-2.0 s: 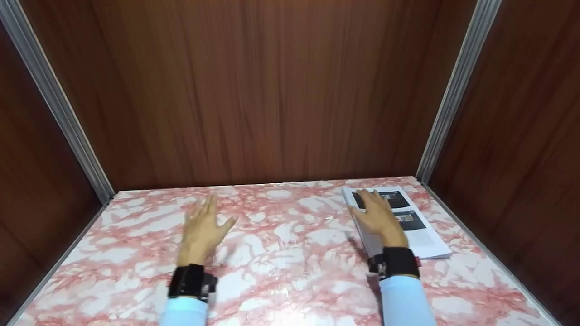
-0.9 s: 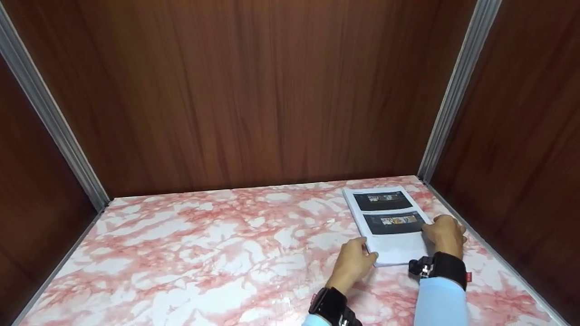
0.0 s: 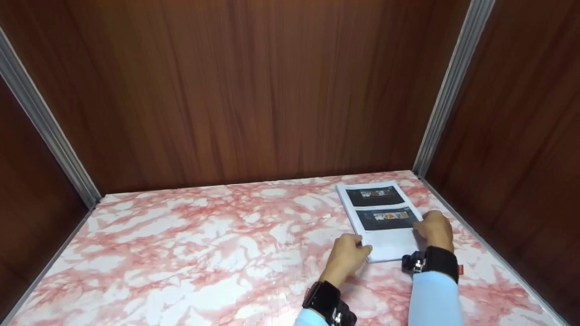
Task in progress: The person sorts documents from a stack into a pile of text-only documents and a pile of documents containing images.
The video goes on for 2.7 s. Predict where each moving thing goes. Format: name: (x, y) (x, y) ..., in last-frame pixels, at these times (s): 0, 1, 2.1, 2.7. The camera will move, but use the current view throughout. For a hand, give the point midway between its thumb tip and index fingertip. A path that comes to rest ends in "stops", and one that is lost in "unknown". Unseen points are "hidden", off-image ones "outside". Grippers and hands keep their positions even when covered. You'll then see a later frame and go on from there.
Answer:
sheet with two dark screenshots: (381, 217) (379, 219) (375, 212) (366, 206)
left hand: (372, 242) (364, 246) (354, 227) (340, 220)
right hand: (425, 220) (420, 217) (414, 214) (404, 208)

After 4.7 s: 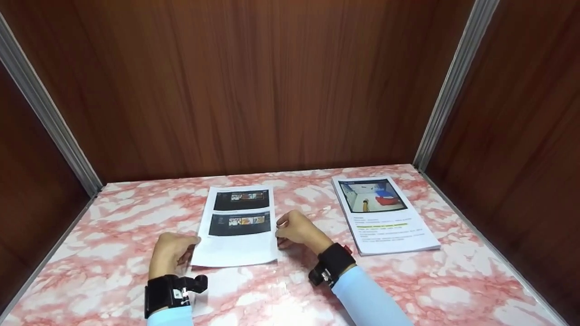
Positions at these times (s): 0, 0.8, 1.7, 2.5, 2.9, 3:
left hand: (204, 241) (197, 244) (195, 243) (198, 218) (249, 193) (275, 191)
right hand: (281, 228) (276, 229) (279, 229) (294, 211) (346, 175) (371, 169)

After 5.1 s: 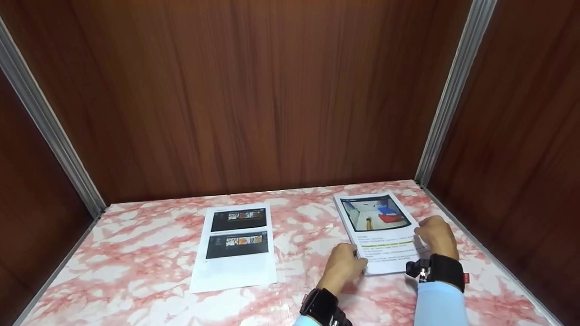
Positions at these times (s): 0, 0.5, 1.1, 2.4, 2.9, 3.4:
sheet with photo and yellow-highlighted text: (382, 231) (379, 232) (370, 230) (367, 231) (355, 224) (342, 217)
left hand: (368, 255) (366, 247) (350, 243) (336, 245) (324, 237) (309, 232)
right hand: (424, 226) (421, 227) (408, 234) (404, 234) (393, 229) (378, 220)

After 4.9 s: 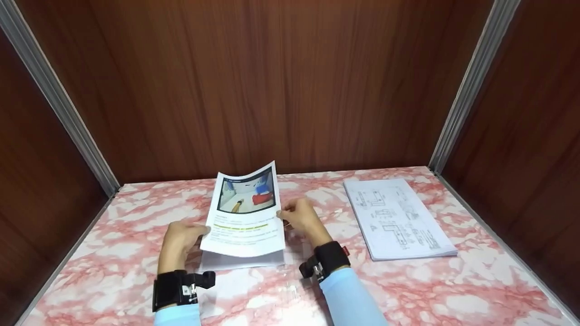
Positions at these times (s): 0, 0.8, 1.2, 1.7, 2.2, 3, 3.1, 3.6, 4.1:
sheet with photo and yellow-highlighted text: (245, 213) (244, 223) stops
left hand: (213, 227) (210, 240) (212, 244) (210, 243) (208, 243) (203, 240) (202, 239) (203, 229) (287, 192)
right hand: (283, 211) (281, 222) (282, 225) (283, 227) (284, 226) (291, 226) (292, 224) (298, 212) (371, 177)

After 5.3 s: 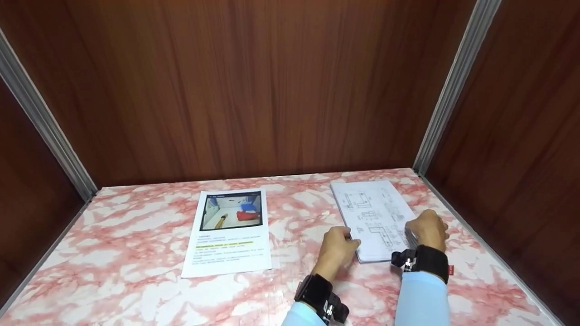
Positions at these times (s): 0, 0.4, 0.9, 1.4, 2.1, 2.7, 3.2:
sheet with technical line drawings: (378, 219) (377, 219) (371, 215) (364, 212) (363, 216) (359, 210) (338, 203)
left hand: (360, 233) (359, 232) (351, 228) (347, 235) (341, 234) (336, 228) (314, 219)
right hand: (418, 226) (420, 224) (412, 215) (402, 213) (403, 217) (397, 212) (372, 200)

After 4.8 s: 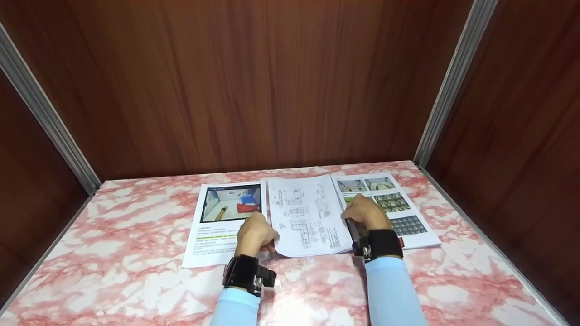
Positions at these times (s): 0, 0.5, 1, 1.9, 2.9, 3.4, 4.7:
left hand: (277, 236) (279, 237) (281, 237) (281, 237) (324, 192) (369, 217) (372, 227)
right hand: (355, 215) (359, 218) (358, 220) (358, 221) (411, 176) (422, 196) (424, 217)

